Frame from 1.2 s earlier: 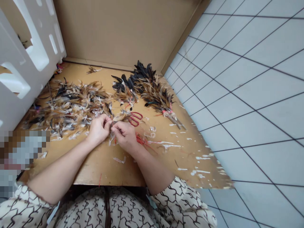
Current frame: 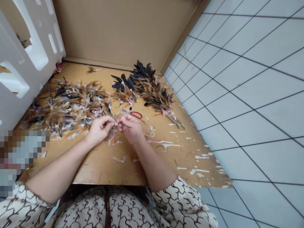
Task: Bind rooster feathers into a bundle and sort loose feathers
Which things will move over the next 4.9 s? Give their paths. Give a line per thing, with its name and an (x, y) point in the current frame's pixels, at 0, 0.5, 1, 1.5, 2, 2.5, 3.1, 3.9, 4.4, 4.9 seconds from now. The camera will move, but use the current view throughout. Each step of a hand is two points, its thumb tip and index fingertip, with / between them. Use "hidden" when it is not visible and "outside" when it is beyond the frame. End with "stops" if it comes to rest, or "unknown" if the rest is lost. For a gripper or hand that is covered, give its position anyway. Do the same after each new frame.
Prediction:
left hand: (114, 123)/(115, 125) (112, 124)/(114, 127) (112, 122)/(111, 125) (114, 123)/(115, 125) (112, 124)/(112, 128) (114, 129)/(113, 132) (116, 129)/(113, 124) (117, 127)/(115, 124) (117, 124)/(114, 124) (112, 119)/(109, 120)
right hand: (119, 117)/(121, 121) (117, 119)/(119, 124) (112, 125)/(114, 124) (110, 130)/(115, 129) (112, 127)/(115, 127) (112, 129)/(117, 127) (113, 128)/(117, 127) (116, 125)/(116, 129) (116, 123)/(117, 128) (116, 123)/(119, 126)

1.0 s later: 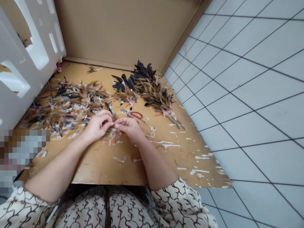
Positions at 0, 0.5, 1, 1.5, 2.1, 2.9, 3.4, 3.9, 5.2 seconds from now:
left hand: (113, 122)/(112, 125) (115, 123)/(115, 125) (113, 124)/(112, 128) (115, 129)/(114, 132) (117, 129)/(114, 124) (118, 127)/(116, 124) (118, 124)/(115, 124) (112, 119)/(110, 120) (118, 122)/(112, 122)

